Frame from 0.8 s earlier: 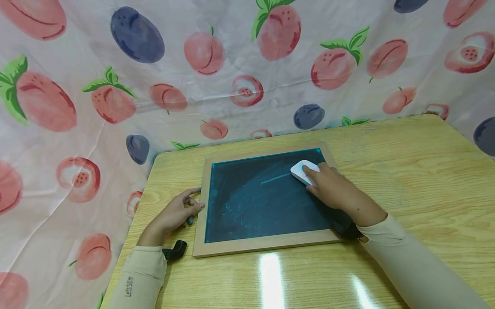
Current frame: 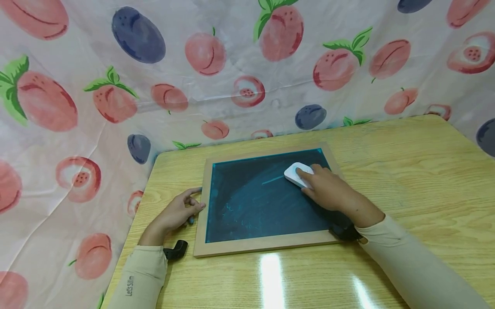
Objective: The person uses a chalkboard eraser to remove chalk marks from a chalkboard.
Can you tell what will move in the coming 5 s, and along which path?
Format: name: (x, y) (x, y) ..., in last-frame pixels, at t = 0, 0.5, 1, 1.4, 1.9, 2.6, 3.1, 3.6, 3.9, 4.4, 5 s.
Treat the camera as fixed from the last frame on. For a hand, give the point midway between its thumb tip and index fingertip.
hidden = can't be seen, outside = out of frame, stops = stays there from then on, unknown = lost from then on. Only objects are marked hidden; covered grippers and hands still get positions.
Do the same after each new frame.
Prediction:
white chalkboard eraser: (299, 175) (273, 199) (285, 185) (304, 173) (304, 172) (267, 190) (261, 197) (293, 175) (296, 173) (289, 174) (264, 189)
right hand: (300, 180) (276, 205) (287, 191) (304, 178) (305, 178) (269, 198) (263, 203) (292, 180) (296, 179) (290, 180) (265, 197)

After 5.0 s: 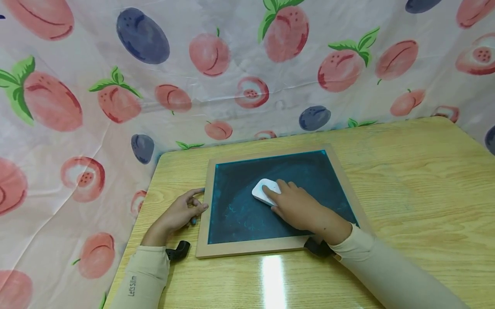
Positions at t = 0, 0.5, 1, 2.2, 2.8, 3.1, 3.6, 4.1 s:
white chalkboard eraser: (267, 191) (254, 210) (287, 187) (312, 179) (334, 169) (344, 166) (359, 166) (362, 170)
right hand: (268, 199) (256, 217) (287, 194) (312, 185) (334, 176) (344, 171) (357, 168) (359, 172)

